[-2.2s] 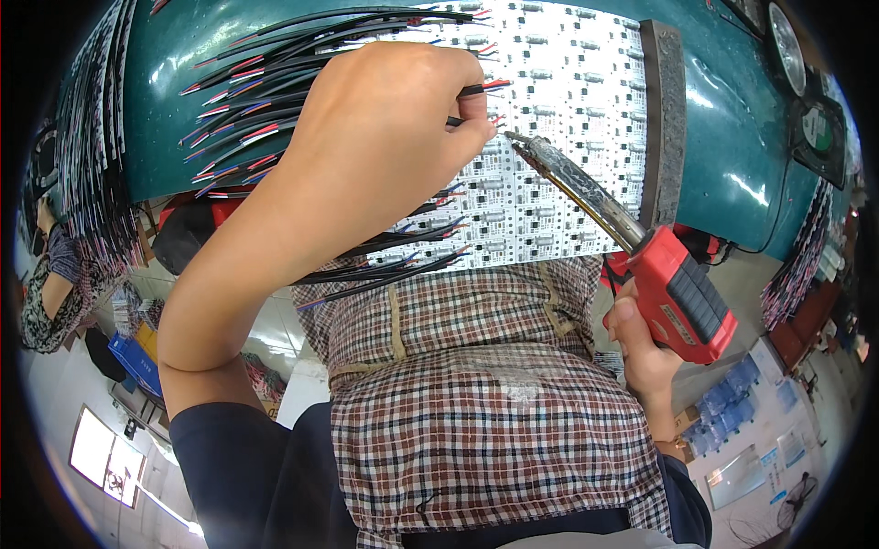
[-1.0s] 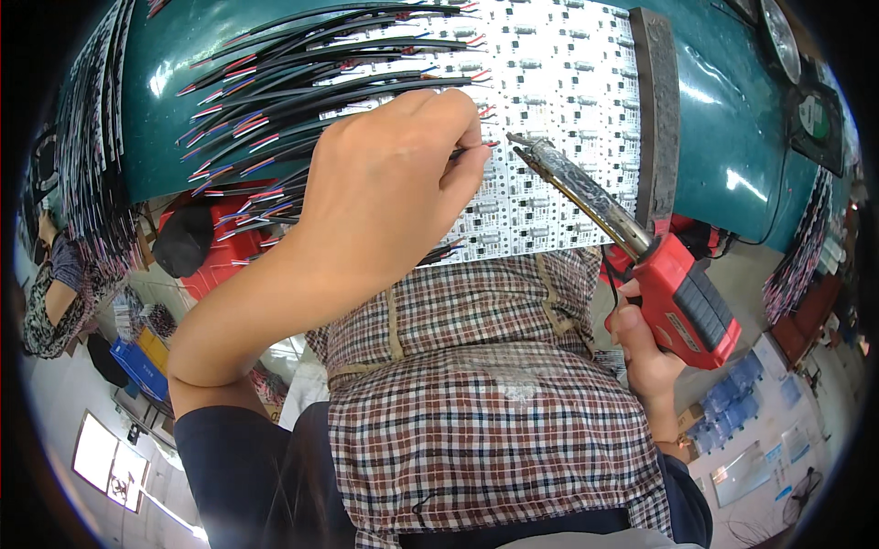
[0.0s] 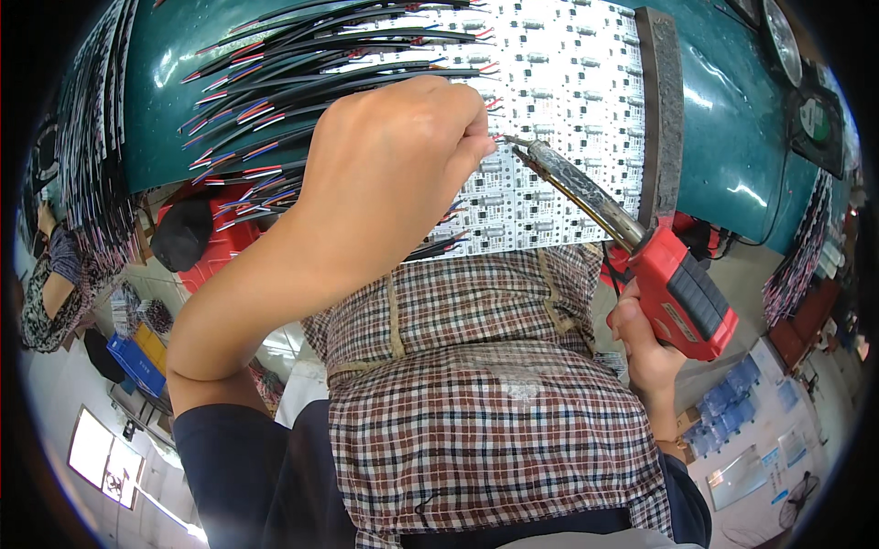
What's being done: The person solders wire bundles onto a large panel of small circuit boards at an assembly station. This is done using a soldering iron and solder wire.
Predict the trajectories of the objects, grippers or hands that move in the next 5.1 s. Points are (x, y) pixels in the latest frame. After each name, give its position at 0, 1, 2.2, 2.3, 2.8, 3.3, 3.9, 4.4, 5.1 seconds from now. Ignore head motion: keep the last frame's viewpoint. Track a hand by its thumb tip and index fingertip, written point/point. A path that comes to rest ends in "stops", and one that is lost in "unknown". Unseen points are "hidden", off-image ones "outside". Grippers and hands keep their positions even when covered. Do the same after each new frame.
red soldering gun: (657, 258) (655, 266) (668, 266) (678, 261) (682, 255) (684, 249) (693, 243) (692, 260) (647, 267)
bundle of black cables: hidden hidden hidden hidden hidden outside hidden outside (467, 164)
left hand: (477, 141)/(463, 131) (480, 143)/(467, 133) (476, 148)/(466, 140) (477, 154)/(467, 145) outside outside unknown
right hand: (618, 304)/(621, 290) (617, 308)/(622, 297) (627, 303)/(633, 290) (635, 296)/(641, 283) (647, 285)/(649, 277) (646, 282)/(653, 272) (656, 276)/(661, 263) (650, 296)/(653, 283) (610, 305)/(616, 290)

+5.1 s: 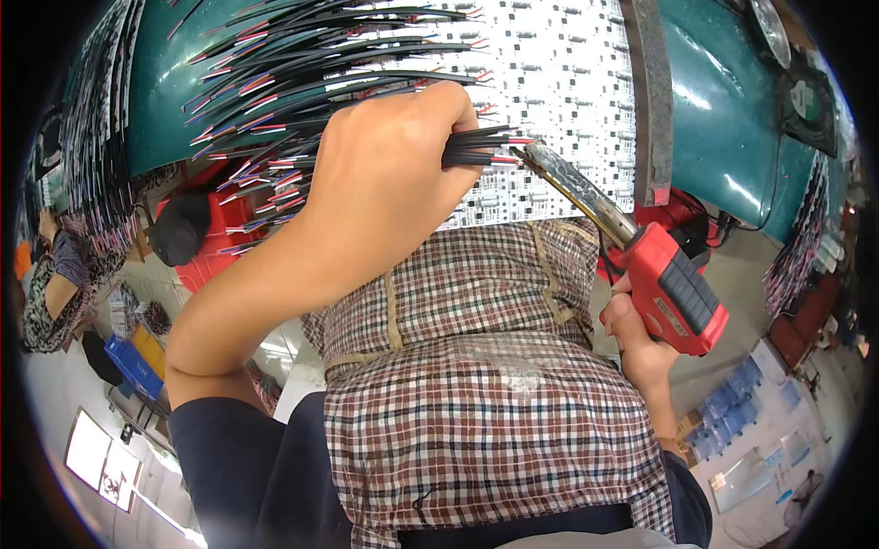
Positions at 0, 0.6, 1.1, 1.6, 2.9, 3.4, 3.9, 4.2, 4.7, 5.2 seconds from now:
red soldering gun: (648, 255) (652, 247) (649, 247) (657, 255) (652, 261) (671, 265) (683, 259) (680, 273) (652, 270) (654, 266)
bundle of black cables: (464, 148) (466, 146) (468, 133) (467, 131) (479, 118) (480, 121) (471, 98) (459, 120) (467, 164) (467, 166)
left hand: (465, 152)/(455, 133) (469, 148)/(453, 134) (466, 141)/(452, 125) (474, 139)/(454, 122) (484, 142)/(460, 115) (479, 144)/(456, 119) (493, 107)/(481, 90) (470, 120)/(462, 98) (469, 169)/(452, 159) (465, 169)/(451, 162)
right hand: (612, 296)/(618, 280) (620, 288)/(625, 280) (613, 293)/(622, 271) (620, 296)/(628, 283) (616, 301)/(624, 288) (630, 302)/(638, 297) (639, 296)/(647, 287) (634, 308)/(642, 297) (614, 311)/(621, 294) (614, 307)/(621, 291)

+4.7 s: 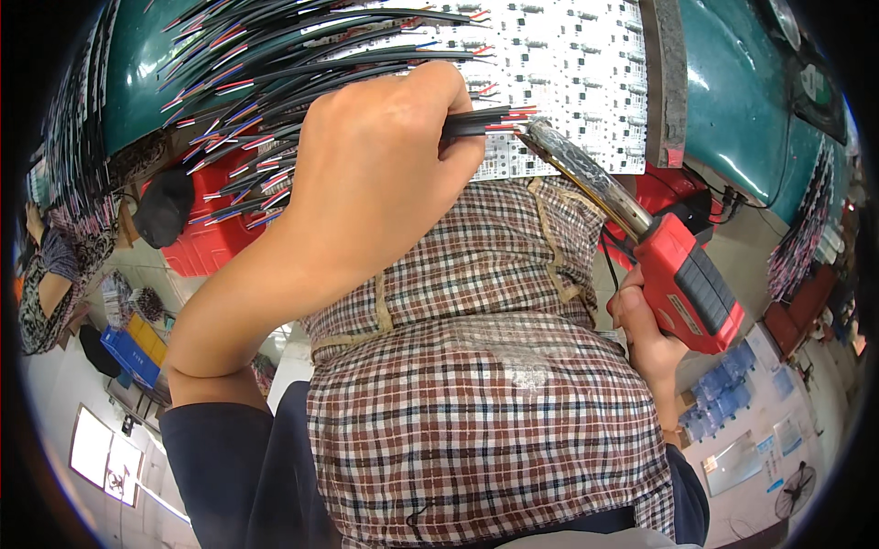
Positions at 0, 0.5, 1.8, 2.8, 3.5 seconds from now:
bundle of black cables: (463, 124) (463, 125) (465, 103) (478, 90) (493, 93)

